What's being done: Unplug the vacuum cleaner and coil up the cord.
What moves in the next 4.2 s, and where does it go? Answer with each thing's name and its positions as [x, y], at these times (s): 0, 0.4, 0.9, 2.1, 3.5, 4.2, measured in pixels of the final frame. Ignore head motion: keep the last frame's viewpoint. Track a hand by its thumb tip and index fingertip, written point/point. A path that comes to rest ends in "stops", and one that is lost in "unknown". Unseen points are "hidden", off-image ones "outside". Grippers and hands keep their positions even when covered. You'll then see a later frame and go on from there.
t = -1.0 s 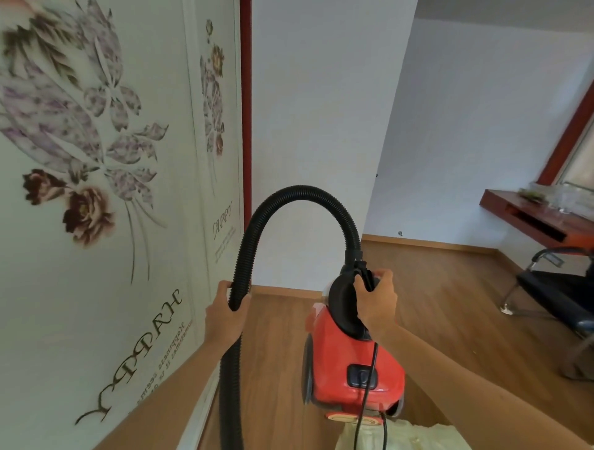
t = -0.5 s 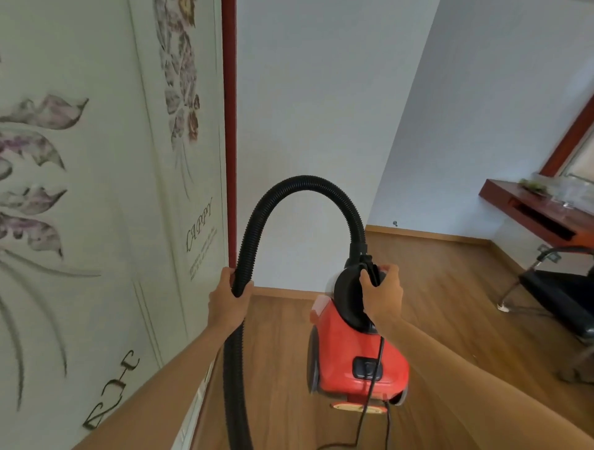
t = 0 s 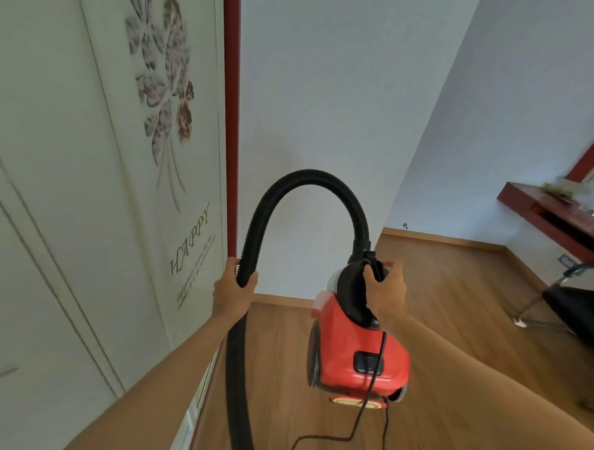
red canister vacuum cleaner with black hose: [355, 334] [330, 289] [317, 276] [301, 295] [288, 322] [288, 324]
left hand: [256, 272]/[246, 264] [260, 246]/[254, 243] [263, 238]/[257, 238] [269, 284]/[268, 281] [257, 314]/[253, 313] [255, 318]/[249, 314]
right hand: [367, 265]/[378, 267] [338, 246]/[346, 246] [324, 246]/[330, 247] [307, 284]/[310, 282] [293, 309]/[297, 308] [293, 315]/[297, 313]

